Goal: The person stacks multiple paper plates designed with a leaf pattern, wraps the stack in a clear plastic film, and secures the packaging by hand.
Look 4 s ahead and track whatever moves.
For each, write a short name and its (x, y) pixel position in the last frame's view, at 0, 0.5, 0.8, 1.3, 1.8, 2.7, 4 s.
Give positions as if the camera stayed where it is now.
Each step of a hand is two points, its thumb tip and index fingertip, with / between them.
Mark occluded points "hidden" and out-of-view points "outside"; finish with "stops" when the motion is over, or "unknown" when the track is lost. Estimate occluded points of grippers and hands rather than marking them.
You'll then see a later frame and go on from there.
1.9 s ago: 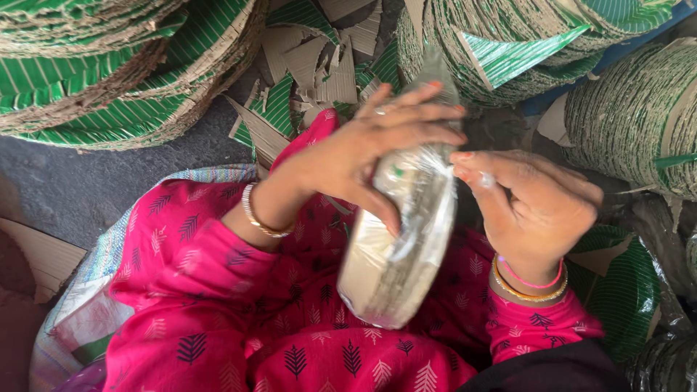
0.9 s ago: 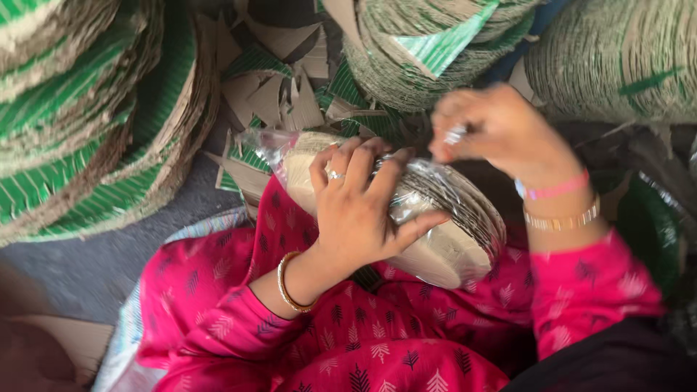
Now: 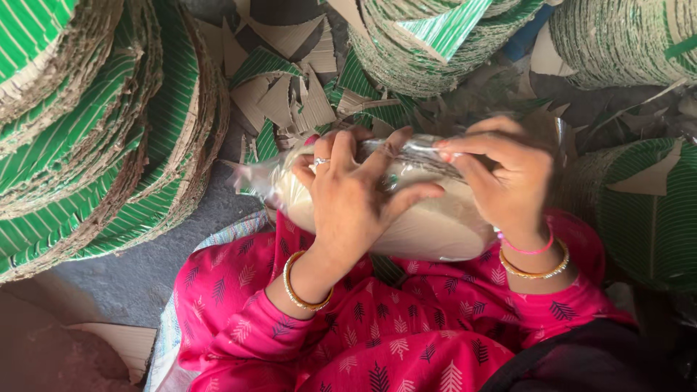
plastic-wrapped stack of green leaf-pattern paper plates: (392, 198) (388, 217) (408, 226) (438, 204) (438, 203) (435, 208) (423, 217)
left hand: (435, 192)/(403, 133) (377, 210)/(397, 167) (385, 240)/(395, 183) (413, 245)/(417, 198) (429, 246)/(408, 199) (440, 249)/(441, 223) (418, 167)/(438, 119)
right hand: (454, 153)/(448, 147) (427, 207)/(417, 203) (435, 221)/(429, 223) (434, 200)/(444, 197) (434, 215)/(440, 199) (458, 217)/(458, 219) (429, 247)/(434, 232)

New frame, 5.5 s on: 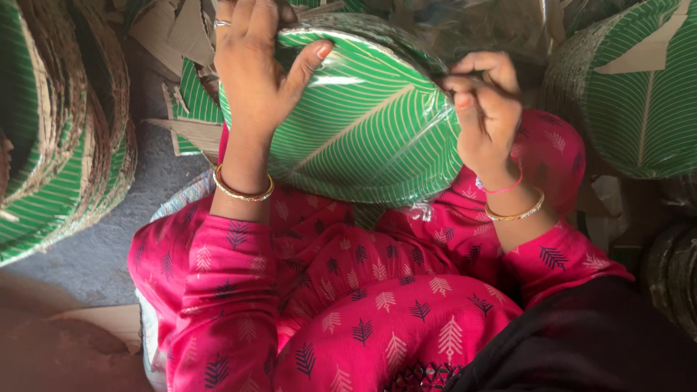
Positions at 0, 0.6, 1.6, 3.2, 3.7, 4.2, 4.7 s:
plastic-wrapped stack of green leaf-pattern paper plates: (346, 114) (339, 113) (315, 91) outside hidden hidden hidden
left hand: (336, 50)/(286, 26) (329, 39)/(289, 5) (177, 40)/outside (285, 64)/(288, 51) (304, 92)/(299, 65) (226, 17)/(202, 11) (188, 10)/(200, 21)
right hand: (455, 91)/(447, 84) (454, 82)/(450, 86) (437, 71)/(422, 2) outside (507, 14)/outside (395, 123)/(381, 109) (411, 62)/outside

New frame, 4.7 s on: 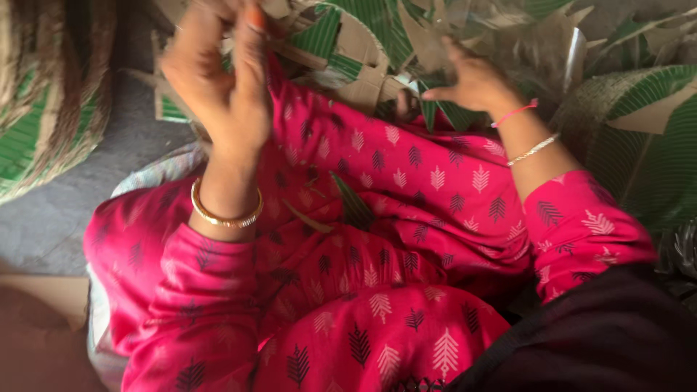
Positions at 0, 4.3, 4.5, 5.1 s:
clear plastic film sheet: (523, 49) hidden (412, 114) (346, 49)
right hand: (429, 94)/(453, 30) (392, 219)/(380, 217) (485, 149)/(495, 120) (455, 40)/(450, 22)

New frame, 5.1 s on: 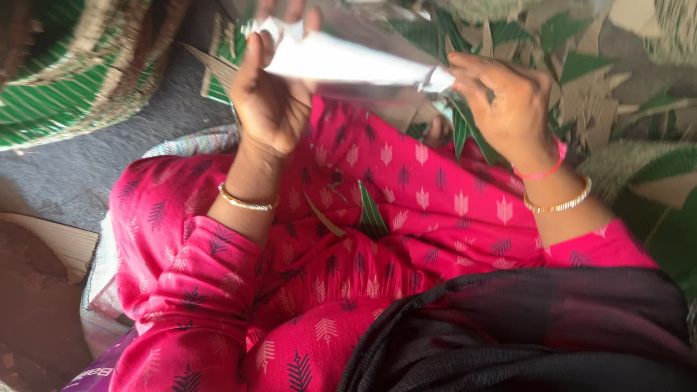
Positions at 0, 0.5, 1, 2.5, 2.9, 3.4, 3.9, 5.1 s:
clear plastic film sheet: (359, 60) (419, 27) (381, 54) (368, 71) (380, 57) (373, 72) (385, 80) (373, 79)
left hand: (270, 49)/(271, 19) (388, 111)/(392, 102) (384, 96)/(383, 97) (336, 68)/(341, 68) (292, 54)/(305, 43) (292, 54)/(304, 49) (304, 55)/(317, 57) (406, 147)/(408, 142)
right hand: (455, 79)/(455, 63) (416, 102)/(425, 86) (399, 119)/(402, 85) (385, 161)/(375, 99) (427, 104)/(426, 97) (426, 123)/(428, 112) (434, 109)/(426, 100) (436, 94)/(426, 65)

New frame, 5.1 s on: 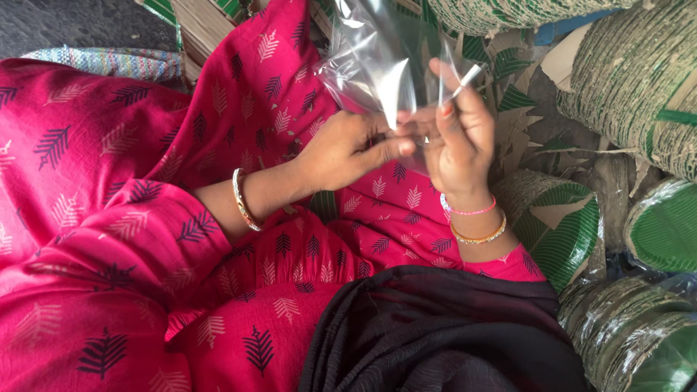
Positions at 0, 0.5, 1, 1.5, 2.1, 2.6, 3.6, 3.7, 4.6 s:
clear plastic film sheet: (387, 65) (375, 56) (372, 79) (388, 83) (405, 82) (446, 77) (453, 81) (471, 80) (491, 91)
left hand: (407, 148)/(397, 141) (397, 135)/(396, 130) (374, 134)/(394, 119) (320, 57)/(314, 91) outside/(262, 1) outside (366, 92)/(394, 58) (366, 87)/(393, 56) (391, 104)/(383, 98)
right hand: (450, 105)/(440, 70) (454, 142)/(443, 65) (433, 122)/(432, 70) (455, 91)/(476, 30) (540, 85)/(569, 52) (559, 97)/(585, 73) (523, 125)/(547, 127) (541, 125)/(568, 131) (534, 124)/(614, 113)

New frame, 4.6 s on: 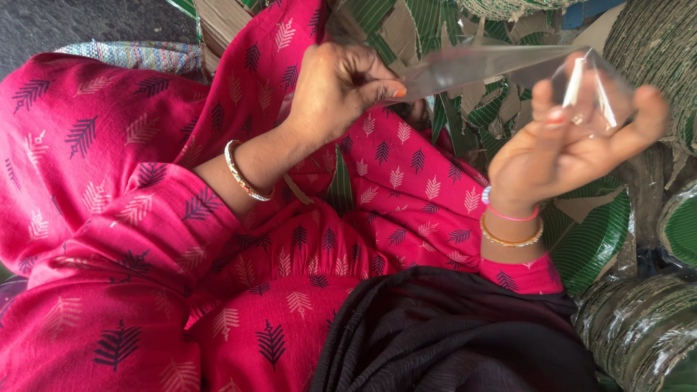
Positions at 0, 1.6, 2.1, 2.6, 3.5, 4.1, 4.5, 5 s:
clear plastic film sheet: (506, 71) (386, 62) (409, 67) (368, 70) (477, 80) (463, 99) (461, 95) (506, 63)
right hand: (555, 105)/(647, 89) (519, 109)/(528, 91) (465, 128)/(499, 115) (399, 165)/(422, 104) (500, 106)/(508, 104) (431, 151)/(440, 141) (504, 122)/(477, 116) (635, 128)/(662, 54)

